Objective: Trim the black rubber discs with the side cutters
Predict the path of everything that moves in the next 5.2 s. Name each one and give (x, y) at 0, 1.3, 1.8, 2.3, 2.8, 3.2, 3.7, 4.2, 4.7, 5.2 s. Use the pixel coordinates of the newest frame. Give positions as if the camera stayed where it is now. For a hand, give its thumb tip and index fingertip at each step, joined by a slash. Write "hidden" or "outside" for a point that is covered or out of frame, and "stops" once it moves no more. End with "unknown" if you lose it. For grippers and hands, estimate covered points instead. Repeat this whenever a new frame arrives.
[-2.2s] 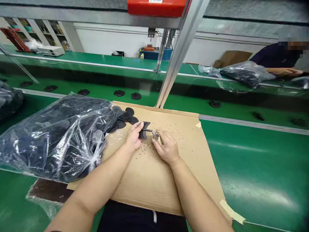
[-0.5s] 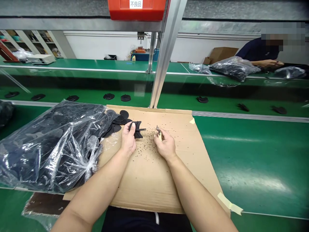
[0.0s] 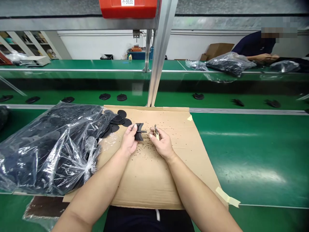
metal side cutters: (156, 131) (154, 132) (149, 134) (149, 135) (160, 129) (159, 131) (155, 146) (157, 125) (118, 121) (138, 109)
curved black rubber piece with strap: (139, 131) (140, 127) (144, 128) (145, 129) (139, 124) (145, 126) (137, 128) (129, 127) (136, 131) (138, 127)
flat black rubber disc: (127, 122) (127, 122) (127, 122) (127, 122) (127, 122) (127, 122) (127, 122) (128, 121) (130, 119) (132, 117)
left hand: (138, 124)/(136, 124) (142, 132)/(143, 129) (140, 134)/(144, 126) (140, 135)/(145, 127) (144, 128)/(139, 128) (148, 132)/(145, 130) (137, 128)/(135, 121) (131, 125)/(124, 120) (141, 131)/(140, 131) (141, 129)/(138, 125)
right hand: (150, 135)/(150, 130) (152, 134)/(152, 128) (152, 138)/(150, 130) (153, 140)/(150, 134) (153, 132)/(154, 129) (152, 134)/(154, 130) (147, 156)/(146, 151) (147, 129)/(151, 126) (121, 125)/(120, 120) (133, 115)/(134, 111)

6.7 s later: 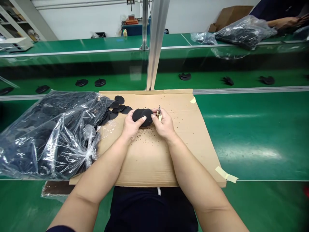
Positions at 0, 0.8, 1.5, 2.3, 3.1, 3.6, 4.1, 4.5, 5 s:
metal side cutters: (159, 113) (159, 113) (152, 121) (165, 114) (177, 75) (186, 68) (159, 112) (147, 119) (147, 119)
curved black rubber piece with strap: (139, 117) (139, 116) (142, 117) (126, 95) (128, 84) stops
curved black rubber piece with strap: (185, 77) (185, 77) (185, 77) (185, 77) (175, 76) (178, 67) (135, 112) (131, 111) (134, 113)
flat black rubber disc: (146, 117) (146, 116) (142, 116) (130, 94) hidden hidden hidden hidden hidden
left hand: (147, 117)/(139, 110) (146, 117)/(142, 111) (142, 113)/(144, 114) (130, 90)/(124, 85) (136, 115)/(133, 110) (137, 111)/(135, 111) (139, 116)/(137, 113) (133, 110)/(134, 110) (134, 114)/(135, 113)
right hand: (152, 115)/(152, 111) (146, 117)/(151, 114) (146, 120)/(144, 118) (159, 112)/(160, 109) (173, 78)/(179, 76) (180, 73)/(181, 71) (152, 113)/(152, 108) (145, 121)/(144, 118) (147, 120)/(144, 116)

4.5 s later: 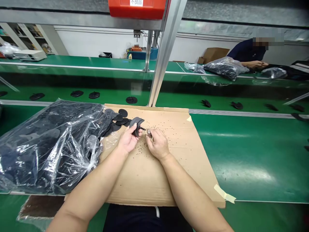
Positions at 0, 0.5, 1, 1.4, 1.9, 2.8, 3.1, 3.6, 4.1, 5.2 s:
metal side cutters: (149, 133) (149, 133) (148, 133) (150, 132) (153, 133) (143, 139) (143, 139) (143, 140) (144, 139) (155, 131)
curved black rubber piece with strap: (137, 125) (138, 127) (138, 127) (137, 126) (138, 129) (139, 134) stops
left hand: (137, 124)/(138, 124) (137, 127)/(139, 126) (138, 127)/(139, 127) (137, 125)/(136, 125) (139, 125)/(137, 122) (142, 130)/(143, 127) stops
right hand: (148, 135)/(146, 132) (149, 134)/(146, 131) (150, 134)/(147, 130) (150, 135)/(146, 131) (151, 135)/(148, 132) (144, 143)/(141, 138) (144, 143)/(141, 138) (147, 144)/(142, 139) (145, 143)/(140, 135) (153, 134)/(151, 129)

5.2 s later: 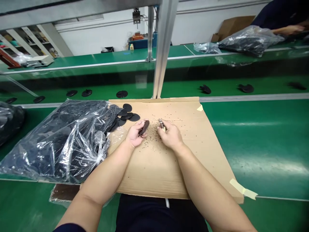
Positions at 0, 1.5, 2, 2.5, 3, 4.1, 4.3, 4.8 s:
metal side cutters: (161, 124) (165, 117) (165, 124) (162, 126) (161, 125) (162, 128) (158, 128) (157, 131)
curved black rubber piece with strap: (144, 128) (134, 122) (142, 117) (145, 122) (143, 121) (146, 124) (146, 122) (147, 125)
flat black rubber disc: (135, 117) (157, 109) (156, 116) (153, 131) (150, 122) (152, 126) (147, 122) (148, 125)
left hand: (147, 122)/(147, 120) (135, 118)/(141, 115) (146, 120)/(142, 119) (151, 125)/(150, 122) (151, 123)/(147, 117) (152, 127)/(151, 124) (148, 122)/(147, 119) (148, 122)/(152, 122)
right hand: (159, 127)/(157, 122) (158, 115)/(160, 115) (159, 123)/(159, 122) (160, 126)/(157, 125) (154, 124)/(153, 121) (153, 126)/(158, 133) (150, 128)/(150, 125) (151, 129)/(147, 127)

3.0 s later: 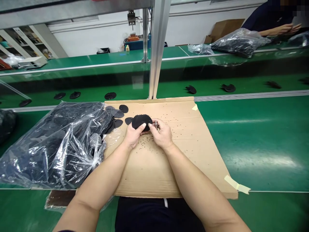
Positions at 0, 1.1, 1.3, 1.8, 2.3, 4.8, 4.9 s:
metal side cutters: (156, 125) (157, 128) (153, 128) (152, 132) (156, 128) hidden (155, 131)
curved black rubber piece with strap: (139, 122) (142, 125) (141, 123) (143, 126) (133, 105) (125, 96) (125, 96)
curved black rubber piece with strap: (191, 90) (191, 90) (191, 90) (191, 90) (191, 90) (143, 119) (142, 122)
flat black rubber disc: (145, 122) (148, 126) (142, 123) (144, 125) (135, 105) hidden hidden
left hand: (146, 124)/(143, 118) (148, 128)/(146, 124) (143, 122)/(143, 120) (144, 122)/(147, 123) (136, 104)/(131, 100) (138, 119)/(148, 127) (141, 123)/(149, 128)
right hand: (150, 124)/(149, 122) (148, 127)/(153, 133) (145, 128)/(145, 125) (146, 129)/(142, 128) (150, 125)/(157, 117) unknown

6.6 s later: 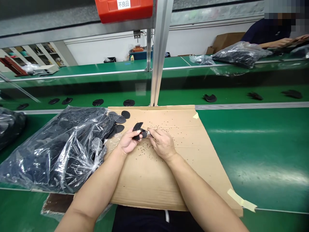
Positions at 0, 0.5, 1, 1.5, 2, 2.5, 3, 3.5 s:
metal side cutters: (149, 133) (153, 132) (146, 135) (143, 139) (143, 140) (144, 141) (147, 132) (146, 134)
curved black rubber piece with strap: (138, 131) (137, 128) (136, 133) (138, 134) (138, 136) (139, 138) (133, 123) (132, 124)
left hand: (141, 132)/(139, 128) (138, 126)/(135, 123) (138, 127)/(140, 126) (141, 128)/(143, 127) (142, 129)/(143, 128) (144, 130)/(144, 129) (132, 122)/(130, 122) (135, 125)/(132, 125)
right hand: (150, 135)/(147, 129) (151, 135)/(149, 128) (146, 139)/(143, 132) (144, 141)/(141, 135) (145, 143)/(142, 138) (148, 145)/(144, 142) (147, 134)/(144, 130) (146, 136)/(144, 133)

